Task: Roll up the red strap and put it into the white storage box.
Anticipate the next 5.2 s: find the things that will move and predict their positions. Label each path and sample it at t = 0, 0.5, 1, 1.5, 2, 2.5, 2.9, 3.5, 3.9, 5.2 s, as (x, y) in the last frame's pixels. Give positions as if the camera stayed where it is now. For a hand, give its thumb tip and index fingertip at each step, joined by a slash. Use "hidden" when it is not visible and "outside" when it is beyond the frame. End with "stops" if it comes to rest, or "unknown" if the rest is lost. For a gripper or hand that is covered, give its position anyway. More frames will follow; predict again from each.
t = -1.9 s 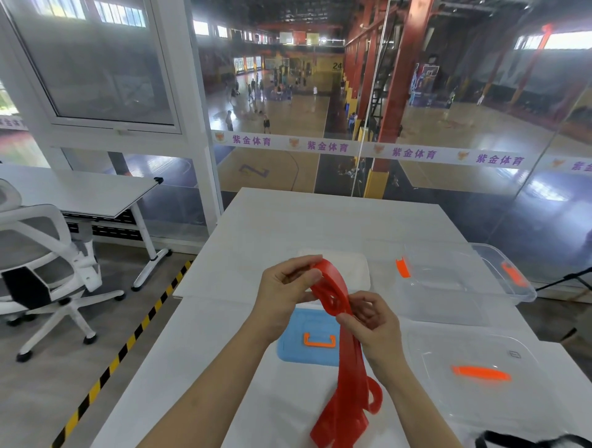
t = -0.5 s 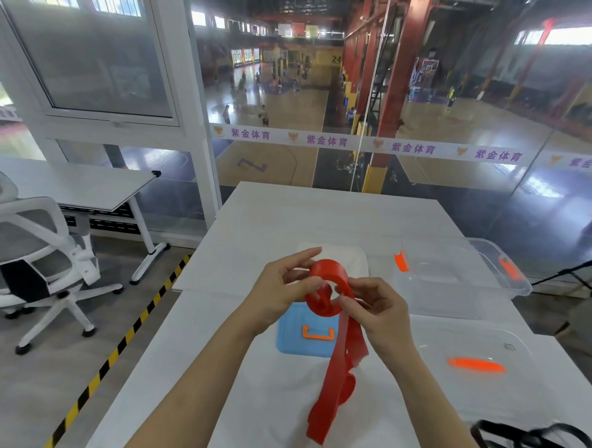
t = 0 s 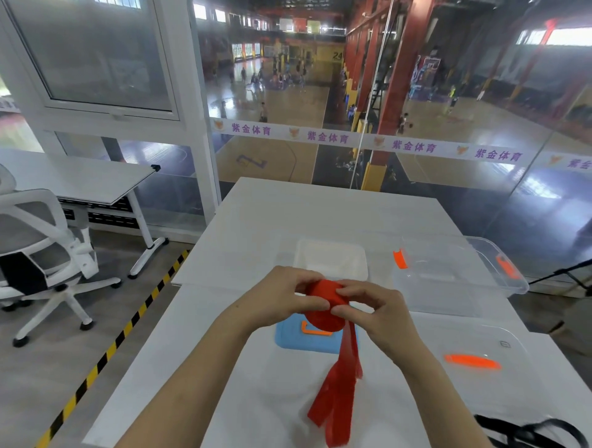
red strap: (331, 312) (334, 295) (334, 287) (334, 278) (331, 280) (339, 266) (338, 257) (335, 267) (338, 262) (335, 285)
left hand: (330, 300)/(331, 288) (321, 281)/(327, 271) (328, 283)/(331, 263) (322, 272)/(326, 250) (330, 265)/(332, 251) (333, 245)/(334, 229) (328, 239)/(330, 224) (322, 262)/(323, 231) (331, 251)/(332, 231) (325, 276)/(327, 252)
right hand: (334, 309)/(337, 290) (343, 306)/(346, 284) (338, 299)/(342, 271) (343, 287)/(346, 266) (340, 285)/(340, 259) (346, 272)/(351, 245) (349, 270)/(352, 251) (345, 277)/(348, 256) (348, 273)/(348, 248) (345, 296)/(348, 276)

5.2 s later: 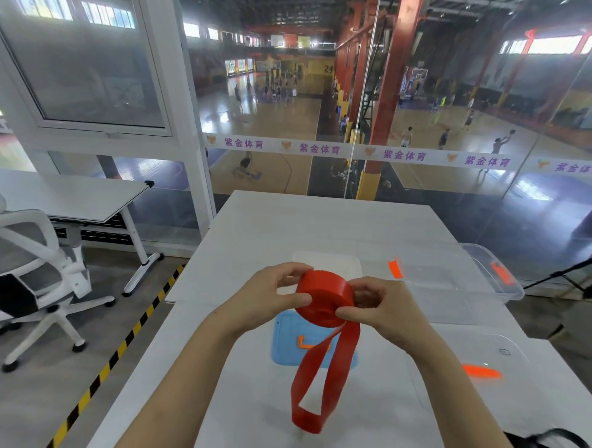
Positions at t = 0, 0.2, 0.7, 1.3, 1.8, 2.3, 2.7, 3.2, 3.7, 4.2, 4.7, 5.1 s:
red strap: (326, 301) (325, 305) (327, 295) (321, 303) (322, 310) (318, 297) (323, 306) (319, 301) (325, 315) (323, 306) (322, 297) (326, 314)
left hand: (315, 293)/(317, 268) (323, 302)/(324, 280) (314, 284)/(317, 271) (314, 282)/(319, 270) (322, 293)/(320, 264) (302, 271)/(304, 258) (307, 288)/(313, 265) (305, 279)/(313, 267) (320, 303)/(326, 284) (317, 293)/(322, 278) (310, 274)/(317, 265) (323, 289)/(326, 283)
right hand: (336, 312)/(339, 291) (328, 316)/(329, 292) (342, 309)/(345, 290) (337, 315)/(335, 289) (331, 314)/(331, 296) (333, 312)/(332, 288) (333, 310)/(332, 295) (337, 312)/(337, 290) (332, 317)/(333, 304) (335, 315)/(336, 295) (336, 306)/(340, 285) (328, 313)/(329, 290)

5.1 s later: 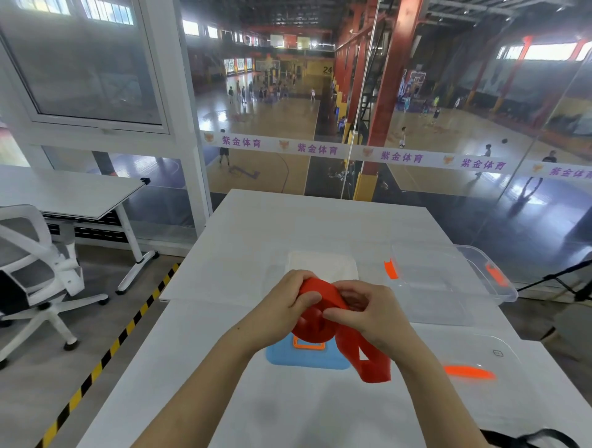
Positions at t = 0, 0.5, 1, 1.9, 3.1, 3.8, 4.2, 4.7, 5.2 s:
red strap: (321, 313) (319, 296) (320, 303) (302, 289) (302, 296) (308, 307) (302, 289) (295, 318) (293, 300)
left hand: (318, 288)/(321, 281) (295, 264)/(307, 262) (307, 278)/(315, 265) (271, 261)/(284, 260) (289, 268)/(295, 261) (305, 295)/(305, 280) (287, 273)/(292, 271) (301, 308)/(302, 295) (281, 284)/(289, 289)
right hand: (323, 312)/(325, 289) (330, 303)/(342, 276) (330, 307)/(336, 281) (379, 310)/(362, 292) (330, 297)/(340, 281) (323, 295)/(328, 282) (331, 292)/(334, 280) (312, 308)/(318, 294) (323, 305)/(326, 289)

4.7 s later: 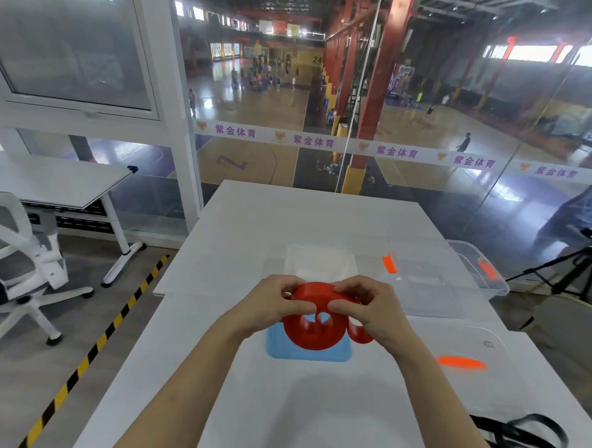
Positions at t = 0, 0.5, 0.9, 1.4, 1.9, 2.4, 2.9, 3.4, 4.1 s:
red strap: (316, 316) (314, 299) (322, 298) (325, 274) (318, 262) (310, 267) (302, 278) (304, 277) (307, 272)
left hand: (318, 305)/(318, 292) (295, 281)/(301, 285) (306, 284)/(311, 290) (317, 261)/(317, 266) (308, 252)/(299, 254) (312, 274)/(284, 252) (312, 277)/(284, 254) (313, 277)/(284, 253) (337, 298)/(330, 281)
right hand: (329, 305)/(335, 291) (338, 302)/(340, 285) (343, 298)/(347, 287) (337, 277)/(341, 267) (328, 258)/(329, 258) (317, 264)/(321, 265) (308, 276)/(313, 277) (312, 272)/(320, 272) (367, 300)/(367, 293)

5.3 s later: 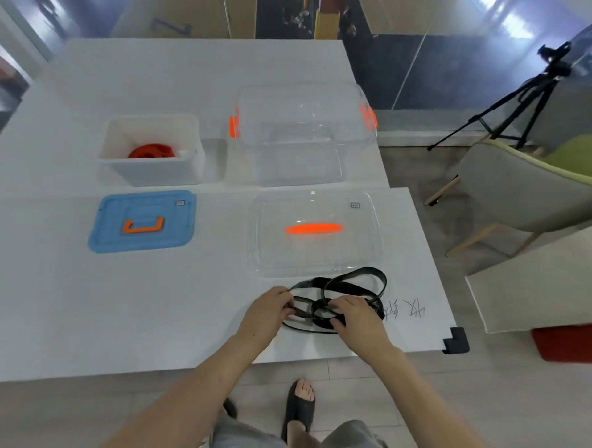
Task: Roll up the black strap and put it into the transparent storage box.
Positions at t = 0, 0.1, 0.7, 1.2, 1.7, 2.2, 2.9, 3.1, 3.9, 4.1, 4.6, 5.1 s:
black strap: (331, 303) (335, 306) (377, 339) (435, 398) (450, 407) (454, 330) (439, 349) (439, 348) (434, 305) (442, 281) (442, 313) (460, 309)
left hand: (290, 309)/(291, 309) (295, 306)/(298, 302) (362, 244)/(369, 235) (355, 189)/(353, 182) (318, 185)/(315, 182) (321, 196)/(333, 190) (355, 243)/(345, 233) (348, 230)/(351, 211) (322, 179)/(331, 150) (316, 188)/(321, 149) (352, 203)/(357, 171) (348, 184)/(370, 170)
right hand: (334, 318)/(330, 302) (334, 318)/(332, 298) (377, 265)/(372, 259) (374, 244)/(388, 225) (390, 213)/(410, 204) (381, 210)/(394, 201) (356, 225)/(377, 220) (355, 240)/(370, 218) (355, 238)/(369, 218) (381, 217)/(392, 204) (381, 201)/(384, 185) (380, 216)/(389, 196)

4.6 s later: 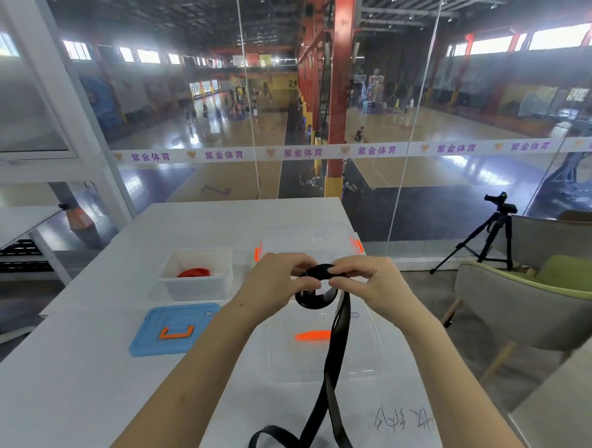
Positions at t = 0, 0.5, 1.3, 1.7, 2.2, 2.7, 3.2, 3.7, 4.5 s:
black strap: (320, 290) (322, 285) (322, 278) (326, 257) (326, 255) (321, 271) (319, 279) (322, 283) (323, 284)
left hand: (318, 281)/(320, 266) (312, 270)/(322, 263) (317, 267)/(324, 262) (312, 244)/(317, 232) (308, 244)/(315, 232) (313, 269)/(318, 245) (314, 268)/(320, 260) (313, 270)/(315, 264) (319, 273)/(322, 264)
right hand: (333, 280)/(330, 270) (335, 290)/(336, 277) (333, 273)/(334, 260) (340, 263)/(340, 243) (342, 268)/(341, 246) (333, 274)/(330, 259) (335, 282)/(329, 266) (340, 277)/(335, 265) (337, 284)/(333, 267)

